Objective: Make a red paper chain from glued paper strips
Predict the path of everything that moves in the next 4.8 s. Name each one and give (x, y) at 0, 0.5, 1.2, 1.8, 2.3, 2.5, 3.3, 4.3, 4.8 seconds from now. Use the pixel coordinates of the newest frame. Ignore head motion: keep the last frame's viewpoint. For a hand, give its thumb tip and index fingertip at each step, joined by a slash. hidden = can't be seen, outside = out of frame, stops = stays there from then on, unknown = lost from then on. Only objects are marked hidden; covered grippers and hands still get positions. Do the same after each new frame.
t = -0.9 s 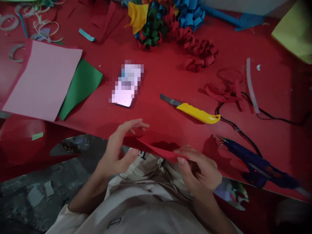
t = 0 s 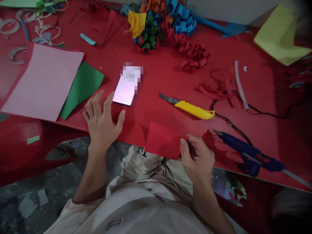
red paper piece: (163, 140) (163, 140) (163, 142) (165, 142) (164, 141) (165, 142) (168, 186) (219, 212) (209, 189)
left hand: (125, 113)/(116, 93) (123, 112)/(116, 94) (120, 119)/(119, 103) (126, 116)/(120, 98) (125, 116)/(113, 95) (125, 116)/(115, 96) (159, 167)/(166, 163) (236, 203)/(211, 172) (220, 169)/(206, 159)
right hand: (179, 142)/(180, 137) (180, 141)/(180, 136) (180, 141)/(179, 137) (183, 141)/(181, 136) (183, 141)/(181, 136) (182, 141)/(181, 136) (191, 172)/(182, 166) (247, 221)/(236, 194) (237, 180)/(219, 172)

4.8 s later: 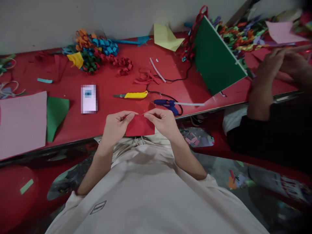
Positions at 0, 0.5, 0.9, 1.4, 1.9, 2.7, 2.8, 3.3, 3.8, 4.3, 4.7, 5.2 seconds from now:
red paper piece: (140, 126) (135, 135) (142, 144) (139, 140) (138, 139) (138, 139) (139, 140) (140, 149) (140, 150) (142, 151) (140, 146) (136, 145)
left hand: (135, 114)/(137, 115) (132, 154)/(129, 131) (138, 144)/(126, 124) (136, 141)/(132, 135) (136, 143)/(132, 135) (138, 145)/(134, 137) (140, 148)/(135, 137) (135, 144)/(134, 139) (136, 144)/(135, 141) (133, 150)/(137, 141) (140, 147)/(134, 133) (137, 147)/(134, 134)
right hand: (145, 115)/(143, 117) (141, 123)/(140, 126) (152, 141)/(145, 139) (146, 142)/(144, 130) (141, 146)/(142, 136) (141, 145)/(140, 140) (142, 146)/(141, 142) (147, 145)/(144, 142) (146, 147)/(143, 142) (148, 146)/(144, 143) (147, 148)/(143, 138) (147, 150)/(140, 142)

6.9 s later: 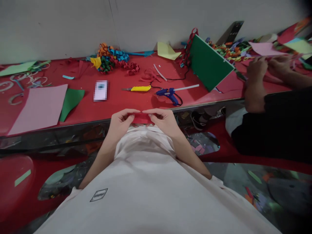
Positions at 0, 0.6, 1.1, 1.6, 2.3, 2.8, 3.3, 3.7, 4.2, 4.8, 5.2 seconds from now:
left hand: (136, 115)/(139, 112) (141, 114)/(139, 114) (141, 115)/(141, 116) (142, 119)/(143, 112) (141, 115)/(138, 111) (143, 117)/(140, 116) (140, 115)/(140, 116) (142, 119)/(141, 119) (137, 115)/(136, 116) (137, 125)/(140, 123) (143, 126)/(145, 126)
right hand: (149, 116)/(142, 113) (147, 115)/(143, 113) (145, 116)/(143, 116) (149, 112)/(144, 112) (146, 116)/(144, 111) (145, 117)/(143, 115) (146, 118)/(140, 116) (144, 118)/(141, 117) (146, 116)/(143, 119) (143, 109)/(145, 113) (137, 103)/(142, 109)

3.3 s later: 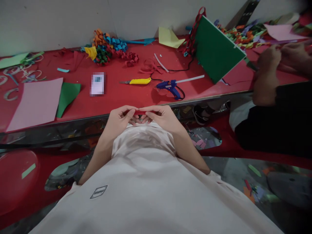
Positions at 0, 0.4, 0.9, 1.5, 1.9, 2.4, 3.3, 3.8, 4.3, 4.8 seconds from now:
red paper piece: (139, 112) (141, 114) (140, 112) (139, 112) (139, 110) (142, 101) (137, 95) (131, 98) stops
blue hot glue gun: (168, 86) (168, 86) (168, 86) (168, 86) (168, 86) (168, 86) (168, 86) (157, 90) (143, 94) (144, 92)
left hand: (138, 110)/(139, 111) (141, 114)/(140, 114) (135, 110)/(135, 111) (136, 120)/(139, 118) (142, 122)/(144, 121) (141, 105)/(141, 102) (133, 98)/(135, 95) (129, 99)/(130, 95) stops
right hand: (145, 112)/(138, 110) (143, 113)/(140, 112) (145, 110)/(142, 113) (142, 103)/(145, 107) (135, 96)/(141, 103) (139, 92)/(146, 100) (172, 94)/(176, 93) (155, 95)/(158, 96) (143, 98)/(149, 98) (145, 97)/(151, 97)

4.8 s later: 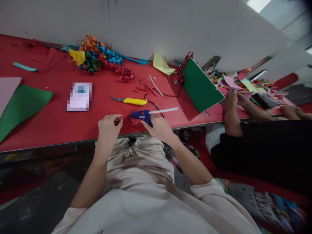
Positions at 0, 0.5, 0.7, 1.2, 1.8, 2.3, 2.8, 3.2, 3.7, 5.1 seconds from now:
red paper piece: (125, 118) (125, 117) (125, 117) (126, 118) (125, 122) (132, 120) (128, 125) (132, 134) (138, 126) (131, 134)
blue hot glue gun: (142, 116) (149, 110) (149, 110) (164, 109) (168, 109) stops
left hand: (121, 121)/(123, 117) (121, 120)/(123, 118) (120, 120)/(123, 118) (119, 119)/(122, 118) (118, 128)/(124, 121) (126, 122)/(126, 121) (127, 127)/(125, 126) (133, 143)/(134, 144) (134, 140)/(138, 141) (133, 134)/(132, 133)
right hand: (142, 121)/(147, 121) (147, 116)/(152, 116) (149, 116)/(153, 117) (163, 116)/(166, 112) (130, 126)/(125, 118) (142, 123)/(138, 117) (138, 121)/(137, 124) (133, 127)/(131, 125) (143, 112)/(133, 119) (135, 140)/(129, 130)

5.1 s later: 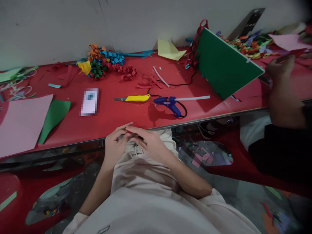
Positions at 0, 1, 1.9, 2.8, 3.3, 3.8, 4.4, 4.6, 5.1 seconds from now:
red paper piece: (129, 133) (148, 135) hidden (136, 112) (142, 115) (131, 117) (130, 113) (130, 115) (129, 120)
red paper chain: (126, 70) (126, 70) (111, 73) (105, 89) (107, 85) (108, 90) (110, 93) (111, 93) (113, 95)
left hand: (130, 133)/(132, 132) (124, 82)/(129, 80) (110, 76)/(105, 69) (114, 112)/(114, 107) (120, 112)/(122, 110) (121, 117)/(122, 113) (122, 117)/(116, 112) (124, 119)/(121, 114) (125, 119)/(124, 114)
right hand: (132, 139)/(125, 130) (149, 134)/(144, 132) (141, 90)/(140, 93) (139, 112)/(135, 112) (146, 120)/(139, 117) (139, 117)/(131, 119) (132, 113)/(134, 108) (133, 115)/(132, 113) (132, 121)/(129, 120)

